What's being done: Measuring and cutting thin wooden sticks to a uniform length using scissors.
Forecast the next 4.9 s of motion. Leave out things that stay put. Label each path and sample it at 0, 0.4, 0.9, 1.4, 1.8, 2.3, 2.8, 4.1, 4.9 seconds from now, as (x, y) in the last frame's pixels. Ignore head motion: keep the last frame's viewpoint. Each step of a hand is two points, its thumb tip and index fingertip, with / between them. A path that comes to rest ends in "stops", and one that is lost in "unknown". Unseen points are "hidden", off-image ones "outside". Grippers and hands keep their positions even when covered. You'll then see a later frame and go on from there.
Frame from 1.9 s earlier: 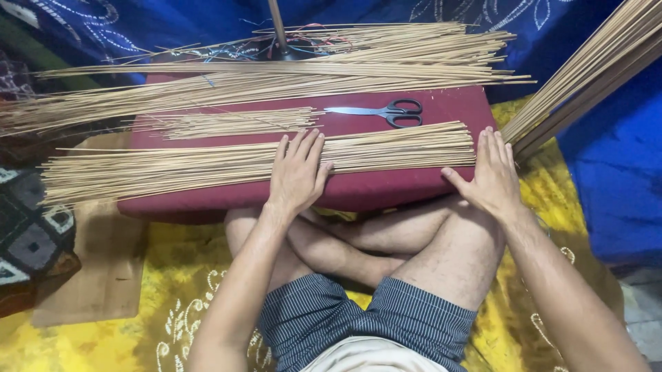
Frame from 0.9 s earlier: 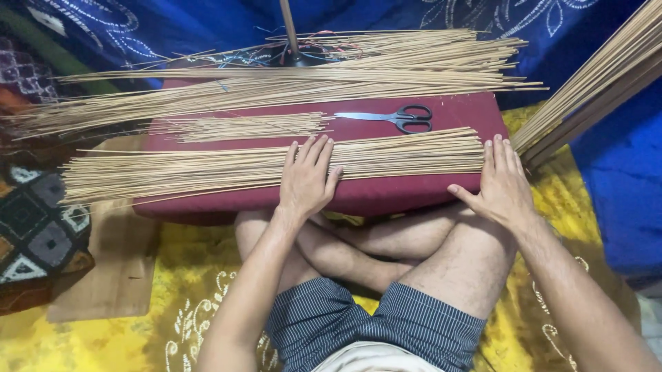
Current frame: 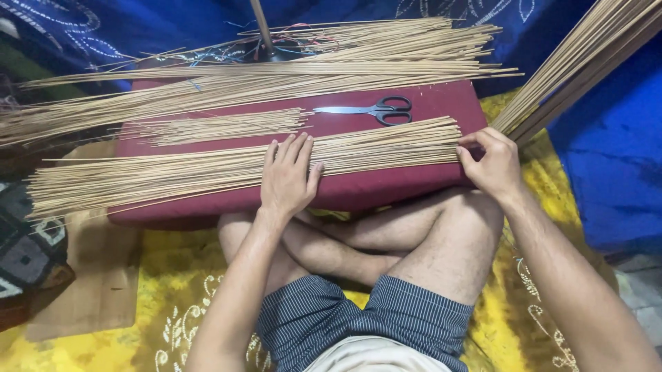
left hand: (323, 164)/(312, 138) (322, 164)/(311, 138) (322, 165)/(311, 138) (322, 164)/(309, 137) (321, 164)/(308, 137) (323, 164)/(312, 138) (321, 164)/(309, 138) (322, 165)/(311, 139) (287, 149)/(282, 131)
right hand: (461, 151)/(460, 144) (459, 151)/(458, 142) (458, 151)/(457, 143) (464, 150)/(463, 145) (467, 151)/(466, 144) (466, 150)/(471, 134) (440, 168)/(471, 125) (440, 168)/(469, 125) (372, 115)/(371, 104)

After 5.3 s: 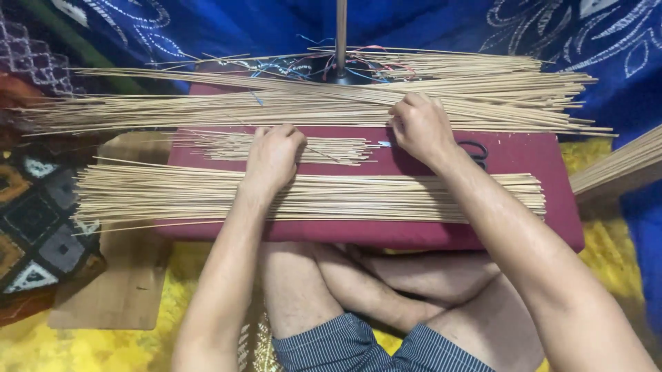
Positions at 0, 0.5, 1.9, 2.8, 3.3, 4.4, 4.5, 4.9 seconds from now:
long thin wooden stick: hidden (346, 91) (299, 198) (287, 190) (290, 185) (295, 192) stops
left hand: (290, 150)/(301, 150) (297, 143)/(300, 148) (352, 205)/(355, 200) (396, 184)/(396, 186) (389, 185)/(387, 183) (387, 190)/(389, 184) (391, 191)/(393, 187) (395, 196)/(399, 198)
right hand: (395, 120)/(393, 116) (382, 104)/(385, 103) (452, 204)/(449, 200) (528, 190)/(525, 182) (531, 186)/(528, 180) (546, 179)/(555, 167) (549, 175)/(565, 162) (547, 178)/(570, 160)

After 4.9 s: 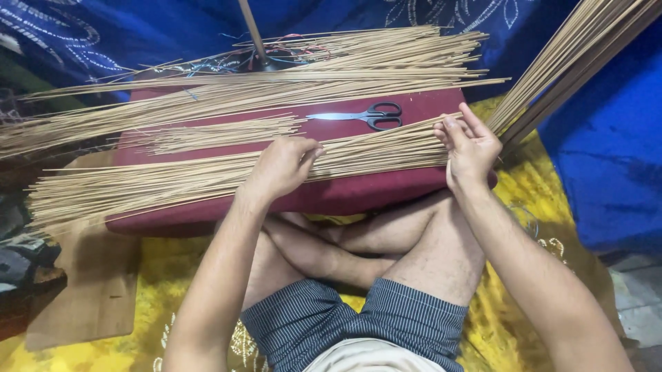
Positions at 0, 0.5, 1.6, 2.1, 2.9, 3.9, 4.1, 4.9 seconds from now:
long thin wooden stick: (228, 169) (217, 181) (256, 180) (276, 178) (338, 175) (386, 188) (397, 196) (449, 218)
left hand: (314, 153)/(321, 156) (315, 164)/(316, 173) (307, 175)/(309, 180) (297, 174)/(297, 177) (325, 176)/(324, 180) (297, 180)/(300, 181) (310, 179)/(311, 182) (278, 164)/(276, 162)
right hand: (450, 122)/(466, 104) (451, 131)/(461, 119) (377, 182)/(377, 179) (383, 176)/(382, 176) (356, 185)/(352, 180) (377, 190)/(371, 189) (358, 194)/(354, 191) (362, 185)/(353, 185)

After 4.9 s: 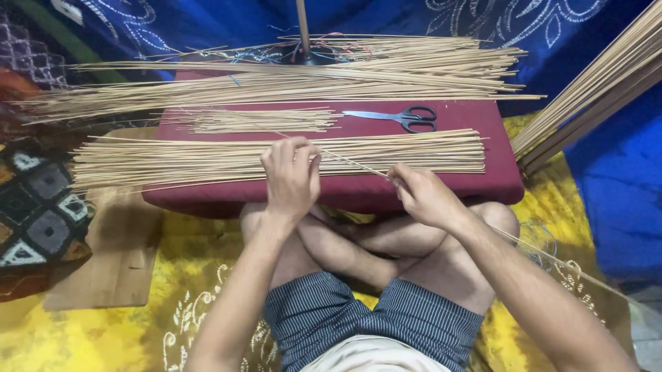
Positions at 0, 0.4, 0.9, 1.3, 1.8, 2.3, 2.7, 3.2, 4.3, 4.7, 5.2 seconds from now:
black-handled scissors: (399, 118) (399, 118) (399, 118) (399, 118) (404, 117) (402, 110) (396, 111) (385, 119) (363, 133) (358, 132) (356, 134)
long thin wooden stick: (486, 225) (394, 173) (372, 165) (356, 157) (342, 155) (349, 164) (356, 164) (360, 166) (361, 169) stops
left hand: (318, 155)/(318, 152) (339, 160)/(338, 142) (337, 138)/(344, 121) (327, 137)/(340, 126) (326, 144)/(337, 135) (332, 151)/(345, 142) (332, 148)/(344, 139) (334, 148)/(346, 138) (337, 150)/(349, 141) stops
right hand: (398, 184)/(389, 183) (394, 175)/(384, 174) (388, 175)/(377, 175) (386, 172)/(374, 173) (423, 126)/(426, 116) (420, 121)/(423, 105) (406, 133)/(416, 117) (393, 148)/(418, 130) (381, 143)/(395, 129) (379, 137)/(389, 124) (375, 146)/(392, 124)

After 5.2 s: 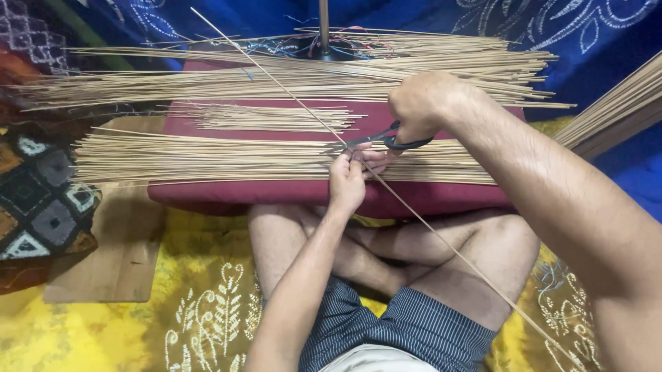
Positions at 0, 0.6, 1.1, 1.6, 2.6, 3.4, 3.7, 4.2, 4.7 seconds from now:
black-handled scissors: (376, 137) (380, 121) (426, 121) (420, 117) stops
long thin wooden stick: (376, 176) (453, 257) (449, 256) (453, 258) (529, 195) (482, 179) (412, 163) (372, 161) (322, 163)
left hand: (355, 154)/(369, 143) (360, 152)/(370, 146) (356, 153)/(370, 144) (349, 149)/(361, 140) (371, 173)/(376, 158) (373, 168)/(375, 166) (339, 161)/(341, 159) (360, 160)/(359, 160) (380, 171)/(380, 169)
right hand: (395, 151)/(414, 128) (393, 141)/(416, 115) (444, 134)/(443, 122) (396, 148)/(396, 150) (397, 172)/(392, 174) (402, 172)/(397, 172) (433, 169)/(427, 168) (427, 170)/(421, 166) (410, 175)/(403, 171)

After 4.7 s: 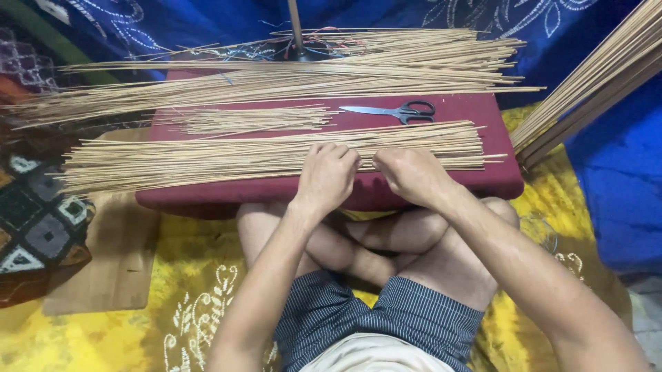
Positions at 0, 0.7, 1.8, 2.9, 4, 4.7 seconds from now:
long thin wooden stick: (300, 161) (246, 168) (238, 156) (274, 139) hidden hidden
left hand: (355, 165)/(355, 163) (341, 162)/(341, 161) (346, 154)/(344, 154) (369, 136)/(370, 135) (348, 151)/(347, 134) (333, 164)/(320, 138)
right hand: (385, 167)/(379, 164) (398, 161)/(396, 161) (449, 157)/(444, 154) (498, 137)/(502, 128) (467, 144)/(484, 119) (428, 166)/(446, 125)

